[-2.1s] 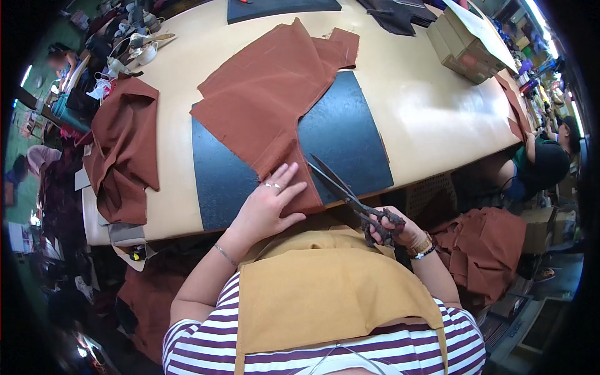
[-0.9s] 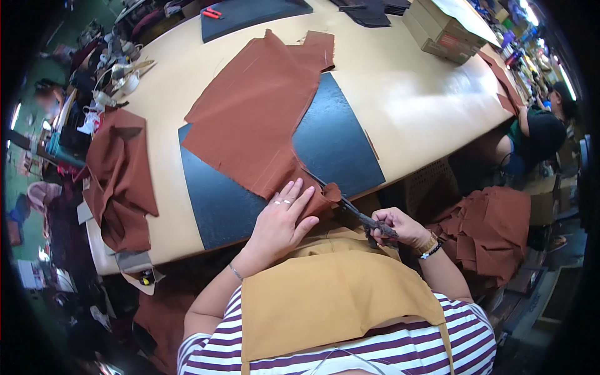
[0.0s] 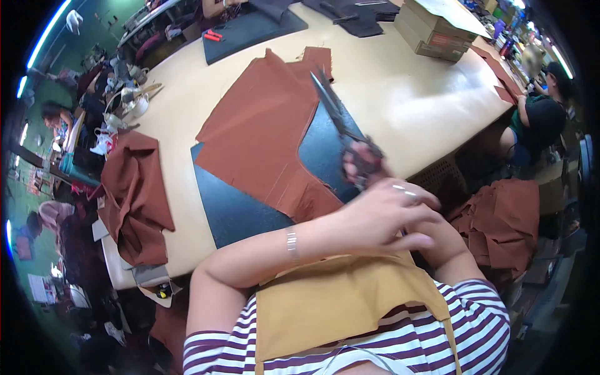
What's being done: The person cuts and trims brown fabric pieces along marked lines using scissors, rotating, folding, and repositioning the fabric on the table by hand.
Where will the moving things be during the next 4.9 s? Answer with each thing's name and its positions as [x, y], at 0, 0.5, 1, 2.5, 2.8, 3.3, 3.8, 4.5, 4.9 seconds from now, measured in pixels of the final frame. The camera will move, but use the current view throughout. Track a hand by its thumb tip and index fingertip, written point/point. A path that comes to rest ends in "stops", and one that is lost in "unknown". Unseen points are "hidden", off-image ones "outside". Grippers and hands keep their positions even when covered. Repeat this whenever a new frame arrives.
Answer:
brown fabric piece with chalk lines: [262, 127] [262, 127] [262, 127] [213, 126] [212, 131] [221, 140] [218, 145] [214, 145] hidden
large dark tailor's scissors: [345, 131] [196, 170] [217, 141] [327, 148] [342, 172] [338, 193] [337, 196] [327, 206] [328, 210]
left hand: [428, 247]/[434, 218] [458, 269]/[450, 256] [460, 271]/[450, 259] [296, 206]/[289, 180] [286, 203]/[288, 191] [289, 222]/[295, 211] [293, 228]/[299, 217] [279, 212]/[247, 175] unknown
right hand: [372, 145]/[358, 156] [200, 190]/[206, 194] [222, 159]/[218, 161] [353, 164]/[354, 155] [362, 182]/[369, 185] [357, 198]/[366, 204] [355, 204]/[364, 207] [343, 220]/[351, 222] [339, 221]/[346, 223]

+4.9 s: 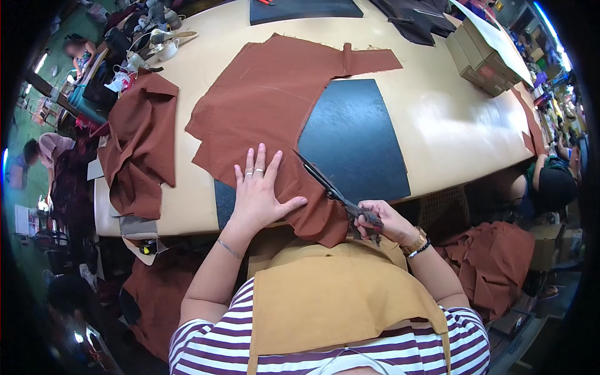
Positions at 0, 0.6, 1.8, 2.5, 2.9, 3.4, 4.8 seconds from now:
brown fabric piece with chalk lines: hidden hidden [265, 100] [262, 112] [260, 115] [254, 122] [269, 128]

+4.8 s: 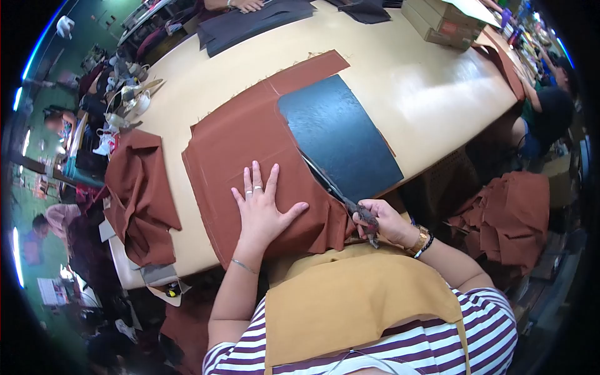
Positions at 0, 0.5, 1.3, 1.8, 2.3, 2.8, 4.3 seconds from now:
brown fabric piece with chalk lines: [247, 155] [252, 155] hidden hidden hidden hidden [284, 189]

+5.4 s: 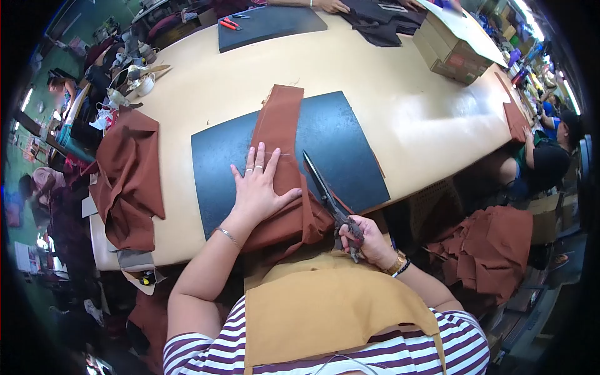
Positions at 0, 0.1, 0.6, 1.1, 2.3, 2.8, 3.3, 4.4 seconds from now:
brown fabric piece with chalk lines: [281, 183] [282, 180] [225, 161] [223, 173] hidden [226, 178] [230, 177] [233, 174]
large dark tailor's scissors: [335, 208] [338, 201] [344, 198] [363, 194] [367, 200] [368, 200] [368, 195] [395, 139]
left hand: [298, 194]/[277, 150] [292, 193]/[277, 147] [298, 113]/[285, 88] [307, 150]/[308, 134] unknown
right hand: [341, 226]/[342, 232] [354, 216]/[348, 227] [354, 219]/[351, 227] [391, 205]/[366, 228] [372, 219]/[368, 229] [371, 217]/[367, 227] [371, 210]/[367, 222] [401, 141]/[392, 159]

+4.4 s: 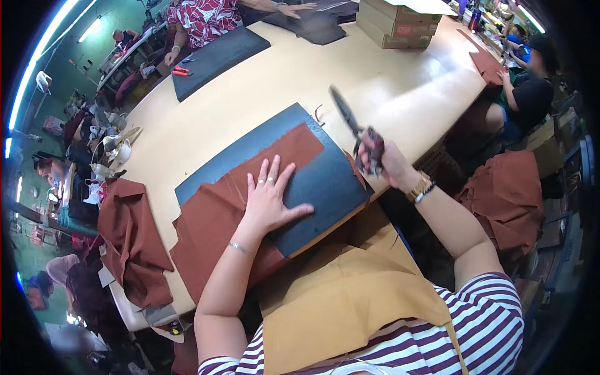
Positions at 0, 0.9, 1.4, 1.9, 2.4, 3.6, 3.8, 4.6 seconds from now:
brown fabric piece with chalk lines: [217, 216] [244, 193] [208, 198] [180, 181] [176, 183] [171, 180] [171, 178] [187, 169]
large dark tailor's scissors: [358, 133] [380, 105] stops
left hand: [311, 210]/[291, 164] [274, 233]/[254, 200] [209, 163]/[183, 152] [202, 200]/[174, 183] [204, 238]/[179, 209] [262, 121]/[253, 116] [256, 111]/[250, 112] [233, 219]/[206, 194]
right hand: [365, 133]/[362, 153] [376, 114]/[369, 115] stops

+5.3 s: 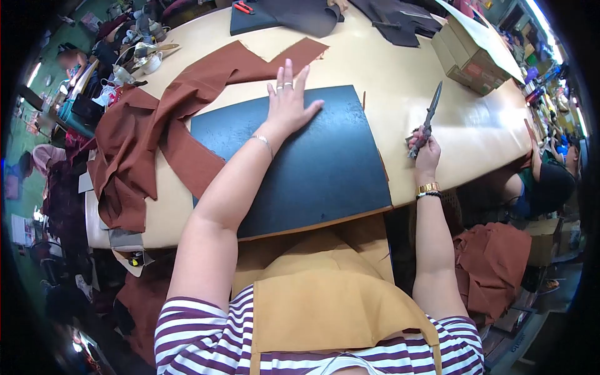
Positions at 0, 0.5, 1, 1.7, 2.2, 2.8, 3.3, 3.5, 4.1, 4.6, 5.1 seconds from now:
brown fabric piece with chalk lines: [186, 98] [204, 79] [237, 78] [232, 86] [213, 83] [228, 122] [245, 139] [258, 155] [269, 216] [272, 201] [271, 195]
large dark tailor's scissors: [427, 124] [424, 124] [424, 122] [405, 216] [418, 124] [424, 139] stops
left hand: [319, 102]/[304, 69] [290, 70]/[274, 61] [298, 169]/[310, 157] [322, 187]/[334, 174] [222, 188]/[209, 166] [279, 239]/[272, 192] [267, 237]/[255, 185] [244, 246]/[240, 214] [188, 243]/[190, 240] [202, 219]/[196, 220] [199, 213]/[196, 211]
right hand: [420, 130]/[415, 129] [419, 131]/[415, 128] [420, 130]/[414, 128] [406, 242]/[403, 248] [402, 148]/[411, 135] [336, 206]/[349, 170] [333, 236]/[321, 233] [394, 195]/[390, 181] [370, 186]/[379, 157] [359, 137]/[360, 130] [354, 138]/[362, 132]

